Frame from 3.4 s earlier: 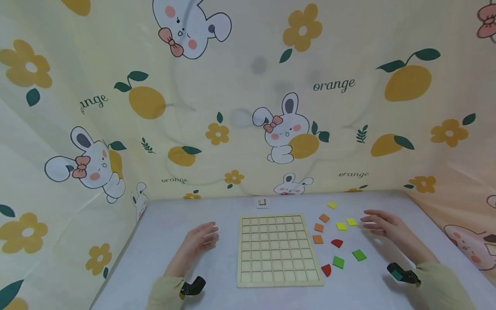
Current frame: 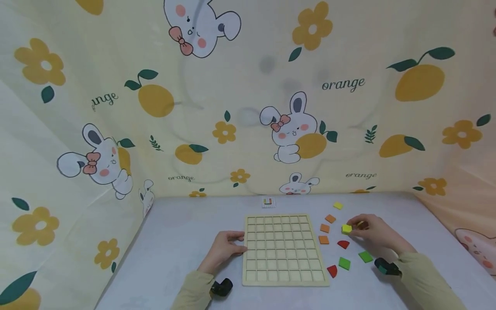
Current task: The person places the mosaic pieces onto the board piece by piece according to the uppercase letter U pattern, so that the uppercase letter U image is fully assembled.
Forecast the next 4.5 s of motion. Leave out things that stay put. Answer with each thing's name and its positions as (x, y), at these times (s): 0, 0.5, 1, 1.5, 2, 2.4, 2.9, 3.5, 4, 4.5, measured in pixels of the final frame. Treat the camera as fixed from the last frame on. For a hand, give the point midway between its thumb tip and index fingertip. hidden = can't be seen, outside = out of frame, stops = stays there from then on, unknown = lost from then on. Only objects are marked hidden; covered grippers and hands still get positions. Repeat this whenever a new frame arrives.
yellow square tile: (346, 228) (317, 216) (280, 217) (262, 226) stops
right hand: (352, 230) (323, 217) (286, 218) (268, 226) (267, 226) (267, 226) (288, 217) (341, 212) (357, 221) (360, 223)

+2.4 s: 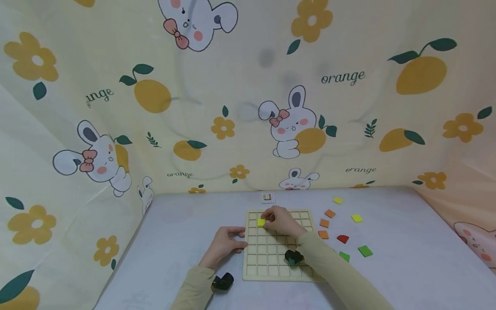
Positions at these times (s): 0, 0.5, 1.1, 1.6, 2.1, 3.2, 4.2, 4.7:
yellow square tile: (357, 218) (357, 218) (357, 218) (357, 218) (357, 218) (355, 219) (319, 215) (284, 218)
right hand: (267, 222) (288, 213) (340, 207) (357, 216) (359, 218) (359, 219) (323, 217) (289, 220)

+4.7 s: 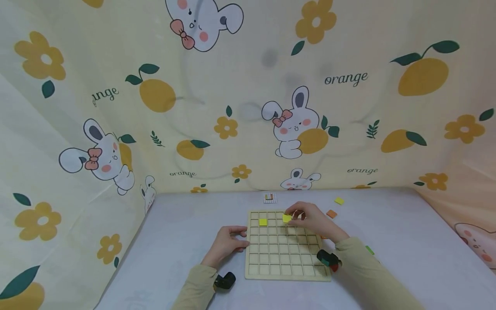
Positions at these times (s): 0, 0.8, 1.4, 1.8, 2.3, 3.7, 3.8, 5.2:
yellow square tile: (287, 218) (264, 230) stops
right hand: (291, 219) (267, 229) (267, 229) (267, 229) (267, 229) (332, 190) (339, 192) (339, 206)

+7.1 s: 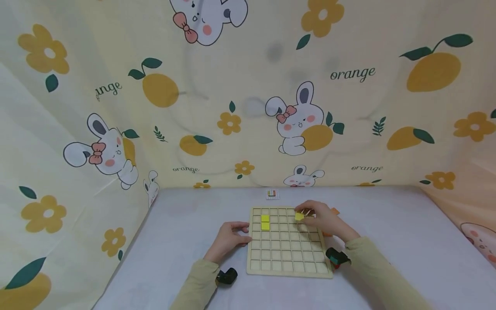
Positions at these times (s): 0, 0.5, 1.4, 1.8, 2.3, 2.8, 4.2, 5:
yellow square tile: (299, 216) (276, 228) (265, 234) stops
right hand: (302, 216) (278, 229) (267, 234) (267, 233) (268, 232) (288, 224) (336, 260) (340, 255)

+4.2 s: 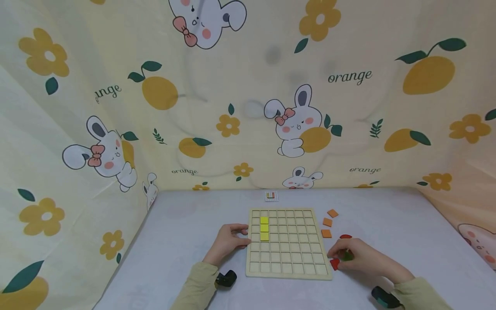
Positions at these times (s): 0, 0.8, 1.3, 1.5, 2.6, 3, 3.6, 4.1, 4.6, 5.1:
red quarter-circle tile: (335, 263) (335, 258) (309, 240) (297, 238) (266, 244) stops
right hand: (335, 261) (339, 256) (314, 239) (302, 237) (271, 241) (271, 242) (271, 243) (271, 243) (276, 235) (313, 226)

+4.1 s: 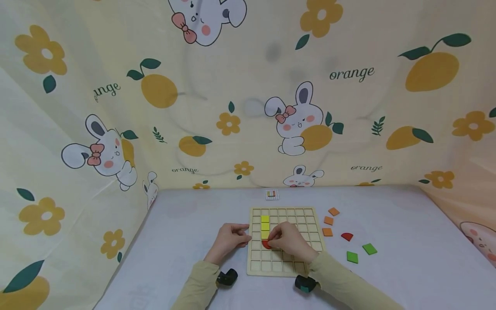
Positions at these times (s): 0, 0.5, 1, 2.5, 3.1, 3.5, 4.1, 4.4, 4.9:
green square tile: (352, 257) (352, 257) (352, 257) (352, 256) (352, 257) (349, 251) (308, 238) (293, 241) (276, 244)
right hand: (272, 242) (277, 234) (314, 224) (356, 256) (358, 258) (355, 251) (315, 237) (299, 240) (283, 244)

